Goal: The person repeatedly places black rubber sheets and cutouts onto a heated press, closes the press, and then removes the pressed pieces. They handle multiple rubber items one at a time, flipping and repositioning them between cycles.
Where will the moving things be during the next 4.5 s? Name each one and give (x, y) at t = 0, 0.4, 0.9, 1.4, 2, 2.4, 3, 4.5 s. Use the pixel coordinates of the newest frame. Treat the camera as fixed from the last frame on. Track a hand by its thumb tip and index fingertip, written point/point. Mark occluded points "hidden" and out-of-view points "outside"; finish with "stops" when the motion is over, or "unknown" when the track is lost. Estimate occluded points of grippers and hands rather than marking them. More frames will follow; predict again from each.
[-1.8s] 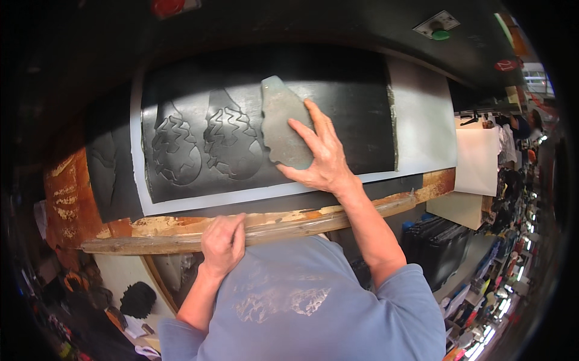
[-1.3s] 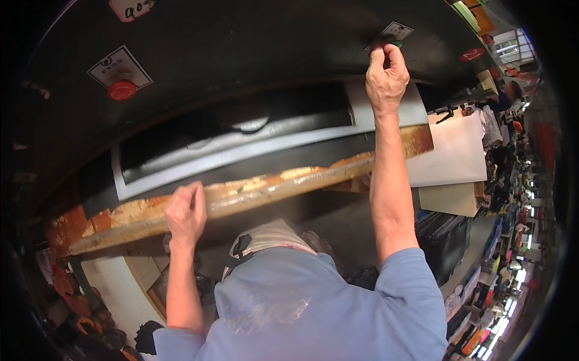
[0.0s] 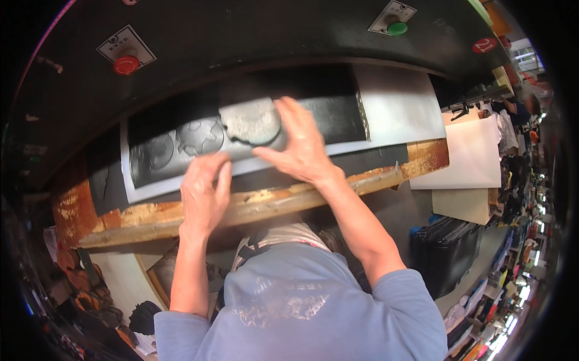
sole-shaped metal cutting die: (251, 122) (289, 120) (314, 128) (400, 197) stops
large black rubber sheet: (246, 122) (246, 122) (246, 122) (246, 122) (246, 122) (246, 122) (246, 122) (265, 174)
worn wooden sliding press table: (267, 203) (269, 218) (269, 218) (282, 216) (280, 172) (280, 166) (290, 248) (281, 269)
black rubber sole cutout: (156, 152) (156, 152) (156, 152) (156, 152) (156, 152) (156, 152) (156, 152) (198, 213)
left hand: (226, 168)/(224, 154) (231, 160)/(227, 136) (240, 206)/(245, 195) (241, 214)/(240, 214) (238, 181)/(232, 188) (240, 178)/(231, 186) (273, 266)/(267, 272) (175, 219)/(176, 207)
right hand: (262, 149)/(278, 107) (295, 160)/(303, 109) (312, 163)/(319, 123) (331, 133)/(344, 106) (340, 148)/(344, 156) (338, 149)/(342, 154) (334, 217)/(352, 203) (197, 223)/(196, 185)

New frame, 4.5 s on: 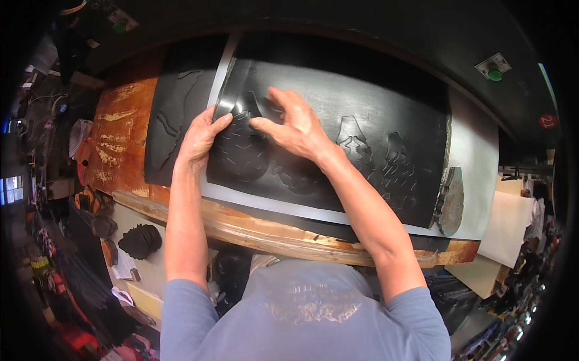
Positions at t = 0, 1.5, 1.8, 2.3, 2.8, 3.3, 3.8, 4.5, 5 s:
large black rubber sheet: (330, 131) (341, 125) stops
black rubber sole cutout: (242, 144) (304, 153) (369, 160) (349, 156) (349, 156) (391, 168) (392, 166) (411, 233) (314, 163)
left hand: (233, 115)/(238, 107) (276, 126)/(276, 115) (300, 142)/(299, 136) (325, 132)/(319, 120) (321, 132)/(319, 124) (365, 146)/(364, 151) (383, 147)/(379, 137) (380, 243)/(402, 195) (301, 180)/(304, 164)
right hand: (257, 125)/(274, 91) (307, 149)/(315, 131) (369, 151)/(371, 137) (351, 144)/(365, 126) (352, 165)/(365, 146) (395, 154)/(403, 145) (395, 155)/(411, 139) (401, 233)/(426, 224) (366, 184)/(369, 162)

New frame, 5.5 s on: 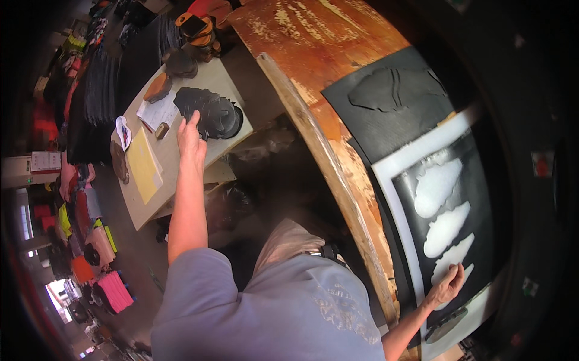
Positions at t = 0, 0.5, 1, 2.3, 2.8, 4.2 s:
sole-shaped metal cutting die: (447, 325) (453, 320) (458, 316) (475, 291) (460, 249) (464, 227)
large black rubber sheet: (457, 212) (457, 212) (454, 221) (449, 240) (435, 223) (433, 234)
left hand: (196, 111)/(193, 109) (197, 108)/(174, 112) (414, 289)/(436, 281) (381, 307)/(385, 303) (421, 170)/(432, 158) (437, 99)/(428, 99)
right hand: (455, 269)/(458, 264) (453, 273)/(456, 269) (457, 305)/(467, 315) (460, 301)/(486, 286) (444, 251)/(472, 256) (461, 297)/(452, 305)

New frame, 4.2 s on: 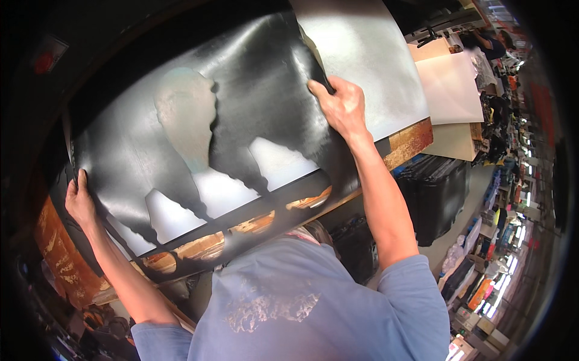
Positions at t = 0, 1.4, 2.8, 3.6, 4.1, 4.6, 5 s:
sole-shaped metal cutting die: (187, 116) (278, 88) hidden (296, 110) (300, 145) (352, 144) (256, 187)
large black rubber sheet: (213, 144) (207, 135) (221, 172) stops
worn wooden sliding press table: (262, 230) (262, 230) (260, 169) (249, 184) (284, 247) stops
left hand: (82, 172)/(87, 174) (114, 154)/(102, 144) (214, 196)/(204, 210) (231, 224)/(227, 233) (290, 207)/(285, 189) (265, 222)/(260, 202) (163, 262)/(156, 249)
right hand: (311, 84)/(326, 96) (287, 120)/(296, 79) (336, 132)/(339, 135) (334, 153)/(336, 158) (299, 177)/(309, 128) (344, 168)/(350, 119) (258, 212)/(257, 152)

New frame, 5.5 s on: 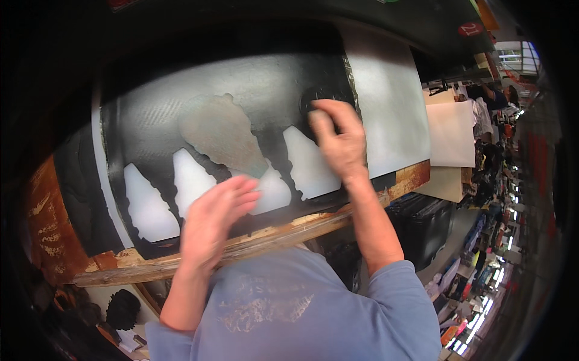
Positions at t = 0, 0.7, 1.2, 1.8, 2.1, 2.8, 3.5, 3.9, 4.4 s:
sole-shaped metal cutting die: (223, 134) (223, 134) (223, 134) (223, 134) (223, 134) (243, 81) (243, 97) (232, 100) (225, 112)
large black rubber sheet: (226, 135) (226, 135) (226, 135) (226, 135) (226, 135) (226, 135) (226, 135) (232, 110) (236, 111)
black rubber sole cutout: (318, 108) (317, 114) (322, 114) (341, 156) (267, 209) (107, 317) (117, 308) stops
left hand: (229, 190)/(243, 178) (328, 143)/(332, 142) (329, 140)/(332, 140) (309, 182)/(258, 110) (236, 216)/(236, 204) (110, 333)/(104, 328) (147, 214)/(140, 195) (261, 196)/(240, 169) (270, 194)/(261, 197)
right hand: (313, 117)/(319, 105) (340, 152)/(344, 131) (349, 139)/(346, 119) (391, 187)/(372, 157) (273, 185)/(254, 158) (236, 105)/(240, 65) (237, 122)/(250, 71) (233, 124)/(238, 77) (247, 136)/(209, 89)

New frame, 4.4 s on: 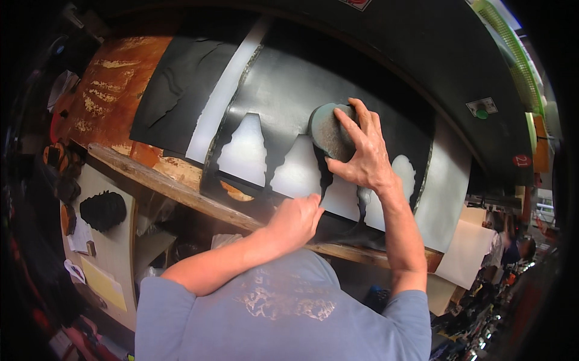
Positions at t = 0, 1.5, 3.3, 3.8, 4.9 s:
sole-shaped metal cutting die: (333, 133) (294, 125) hidden hidden (268, 96)
large black rubber sheet: (321, 135) (318, 131) (319, 162) (311, 172) (324, 132)
worn wooden sliding press table: (253, 217) (253, 217) (283, 207) (278, 206) (265, 202)
left hand: (321, 210)/(313, 208) (243, 137)/(244, 111) (255, 162)/(249, 162) (245, 179)/(227, 185) (231, 110)/(244, 86)
right hand: (334, 159)/(335, 110) (302, 155)/(289, 110) (423, 191)/(416, 192) (356, 219)/(360, 225) (244, 130)/(275, 90)

